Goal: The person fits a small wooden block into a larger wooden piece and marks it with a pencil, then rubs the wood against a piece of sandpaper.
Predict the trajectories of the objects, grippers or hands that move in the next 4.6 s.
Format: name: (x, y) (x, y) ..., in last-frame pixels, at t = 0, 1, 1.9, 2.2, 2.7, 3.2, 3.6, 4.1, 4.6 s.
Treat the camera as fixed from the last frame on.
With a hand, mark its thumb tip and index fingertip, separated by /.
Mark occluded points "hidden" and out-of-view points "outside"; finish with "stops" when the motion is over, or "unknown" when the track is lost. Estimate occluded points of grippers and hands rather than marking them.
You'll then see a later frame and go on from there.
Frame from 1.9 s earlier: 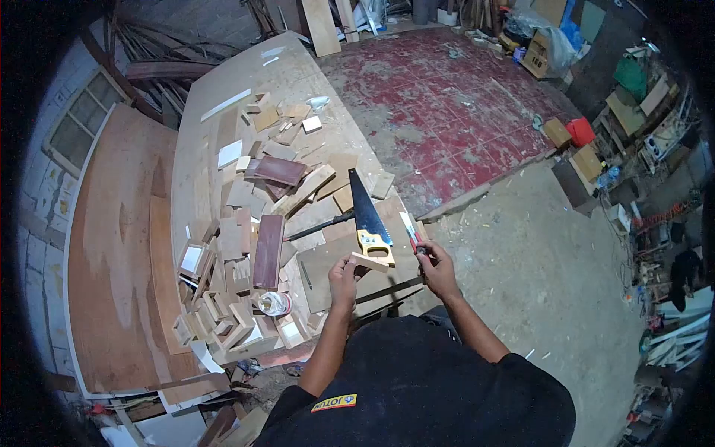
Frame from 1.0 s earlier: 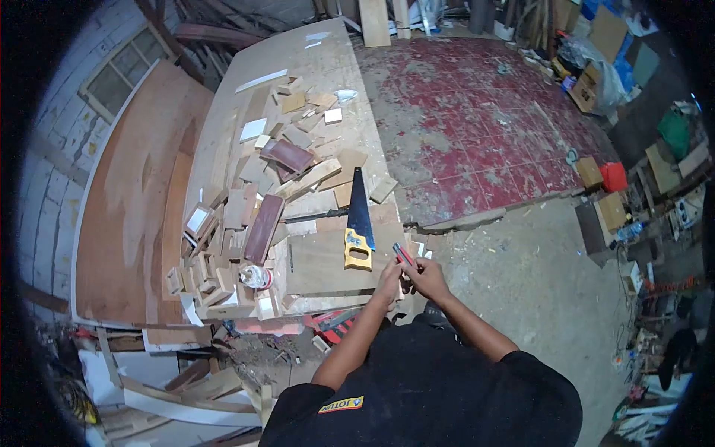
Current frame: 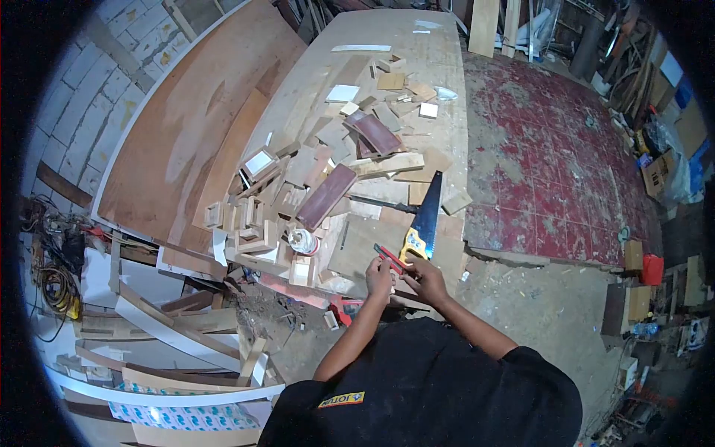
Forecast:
small light wooden block: (392, 280) (393, 234) (441, 263) (455, 271) (489, 272) (539, 291) (537, 289) (535, 276) (526, 279)
red utility knife: (390, 258) (370, 228) (383, 241) stops
long maroon sandpaper board: (326, 196) (326, 196) (340, 193) (350, 193) (466, 254) (531, 302) (530, 301) (532, 288) (525, 286)
left hand: (388, 257)/(391, 261) (392, 225)/(398, 221) (342, 194)/(331, 184) (357, 178)/(348, 167) (470, 236)/(472, 233) (532, 263)/(544, 281) (530, 266)/(539, 274) (532, 256)/(540, 266) (523, 252)/(535, 269)
right hand: (403, 276)/(408, 266) (389, 237)/(388, 237) (435, 263)/(446, 258) (454, 275)/(461, 267) (490, 278)/(499, 267) (535, 297)/(544, 290) (536, 295)/(542, 287) (535, 283)/(540, 275) (522, 287)/(527, 279)

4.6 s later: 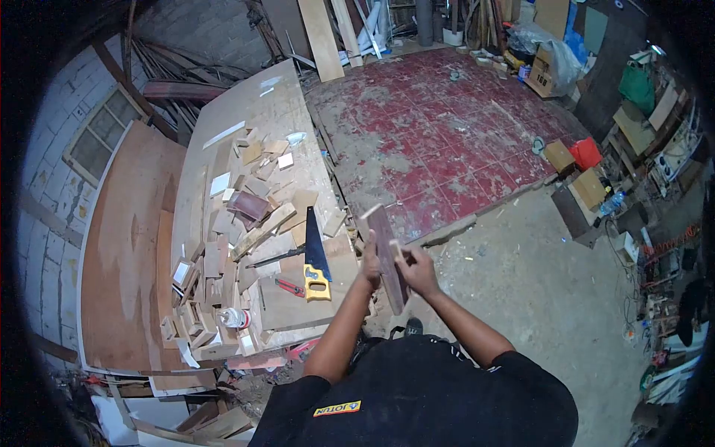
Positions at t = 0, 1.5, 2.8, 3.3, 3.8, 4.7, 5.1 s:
small light wooden block: (397, 251) (375, 278) (381, 225) (347, 246) (339, 264) (350, 230) (353, 227)
long maroon sandpaper board: (387, 258) (359, 260) (351, 274) (327, 282) (319, 277) (316, 267) (314, 267)
left hand: (370, 232)/(400, 237) (338, 233)/(364, 227) (341, 243)/(363, 238) (327, 245)/(352, 242) (316, 239)/(347, 246) (327, 235)/(354, 242) (331, 234)/(360, 242)
right hand: (397, 260)/(400, 250) (376, 279)/(379, 269) (379, 230)/(377, 225) (357, 245)/(354, 237) (338, 268)/(343, 263) (347, 234)/(351, 231) (351, 232)/(355, 230)

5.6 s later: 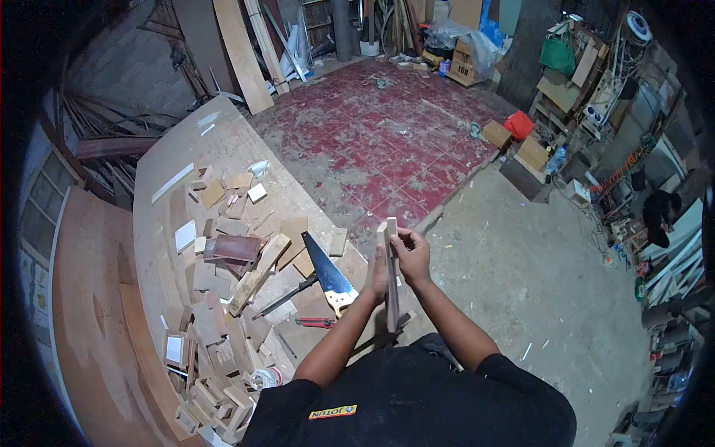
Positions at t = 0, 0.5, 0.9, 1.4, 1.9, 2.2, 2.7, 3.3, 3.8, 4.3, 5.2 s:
small light wooden block: (392, 230) (384, 236) (381, 227) (381, 234) (368, 252) (371, 258) (374, 269) (364, 251) (371, 242) (374, 249) (378, 245)
long maroon sandpaper board: (390, 277) (382, 277) (383, 279) (375, 272) (369, 274) (371, 276) (374, 284) (369, 286) (370, 285) (369, 280) (367, 278)
left hand: (375, 245)/(397, 249) (365, 245)/(389, 252) (366, 250)/(387, 253) (356, 242)/(380, 238) (345, 247)/(374, 239) (345, 253)/(375, 243) (351, 242)/(382, 242) (338, 242)/(369, 232) (347, 244)/(381, 248) (344, 238)/(379, 241) (344, 243)/(374, 238)
right hand: (392, 236)/(393, 232) (385, 243)/(384, 236) (381, 234)/(382, 228) (380, 242)/(385, 230) (370, 272)/(367, 249) (367, 284)/(370, 250) (374, 292)/(384, 249) (367, 274)/(372, 230) (372, 265)/(377, 219) (375, 271)/(383, 229) (378, 268)/(379, 229)

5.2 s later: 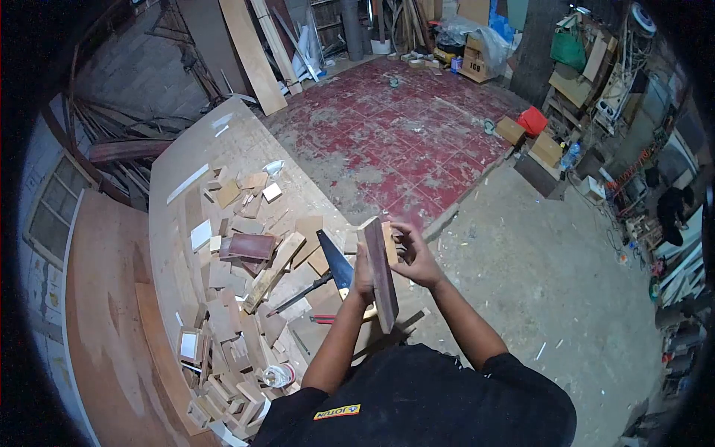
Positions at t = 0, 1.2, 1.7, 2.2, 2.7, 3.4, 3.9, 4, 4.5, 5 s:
small light wooden block: (390, 242) (380, 239) (375, 253) (366, 270) (363, 250) (398, 209) (396, 220) (396, 223) (394, 235) (369, 266)
long maroon sandpaper board: (380, 275) (378, 274) (371, 266) (360, 264) (360, 258) (365, 270) (367, 273) (367, 274) (367, 274) (364, 269)
left hand: (356, 241)/(387, 235) (353, 239)/(385, 236) (350, 233)/(388, 241) (331, 235)/(367, 235) (339, 230)/(366, 237) (344, 244)/(363, 241) (343, 246)/(364, 244) (343, 247)/(364, 244) (343, 245)/(367, 240) (335, 242)/(366, 240)
right hand: (390, 265)/(392, 226) (384, 250)/(387, 236) (381, 264)/(383, 249) (372, 278)/(374, 265) (369, 260)/(370, 248) (400, 210)/(405, 198) (392, 228)/(398, 214) (395, 228)/(397, 216) (398, 226)/(389, 228) (372, 271)/(374, 264)

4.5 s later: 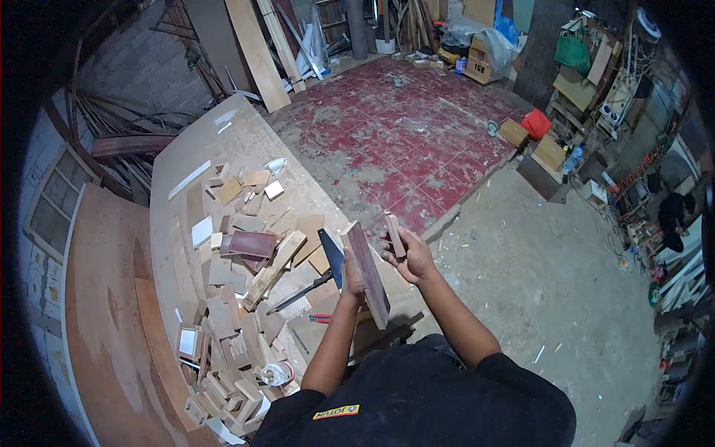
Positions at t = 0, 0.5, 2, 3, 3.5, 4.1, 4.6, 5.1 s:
small light wooden block: (395, 236) (370, 267) (380, 271) (371, 254) (370, 268) (363, 256) (367, 276) (363, 280)
left hand: (344, 245)/(368, 240) (336, 242)/(368, 240) (357, 238)/(365, 242) (360, 236)/(360, 233) (349, 239)/(352, 236) (349, 241)/(356, 239) (340, 242)/(342, 239) (334, 247)/(338, 244)
right hand: (400, 227)/(391, 229) (373, 272)/(375, 265) (381, 281)/(382, 255) (374, 263)/(375, 238) (375, 276)/(371, 255) (367, 266)/(366, 243) (371, 286)/(366, 264) (368, 291)/(363, 266)

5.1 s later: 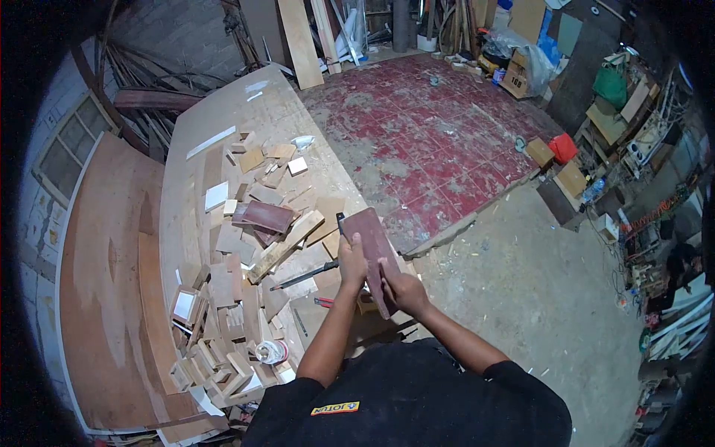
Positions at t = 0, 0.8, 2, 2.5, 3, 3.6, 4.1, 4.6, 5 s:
small light wooden block: (381, 272) (411, 216) (399, 243) (395, 260) (395, 238) (396, 227) (395, 237) (390, 252) (394, 231)
long maroon sandpaper board: (374, 261) (375, 274) (401, 277) (389, 265) (396, 271) (400, 279) (396, 275) (376, 249) (395, 274)
left hand: (358, 233)/(361, 231) (358, 247)/(357, 245) (389, 251)/(390, 246) (373, 242)/(375, 238) (383, 244)/(384, 242) (391, 251)/(392, 243) (386, 247)/(388, 242) (357, 230)/(360, 224) (387, 248)/(390, 244)
right hand: (384, 283)/(384, 258) (413, 216)/(417, 197) (401, 253)/(406, 239) (400, 271)/(401, 260) (399, 249)/(402, 239) (402, 239)/(405, 227) (398, 246)/(401, 235) (395, 263)/(397, 251) (398, 244)/(401, 232)

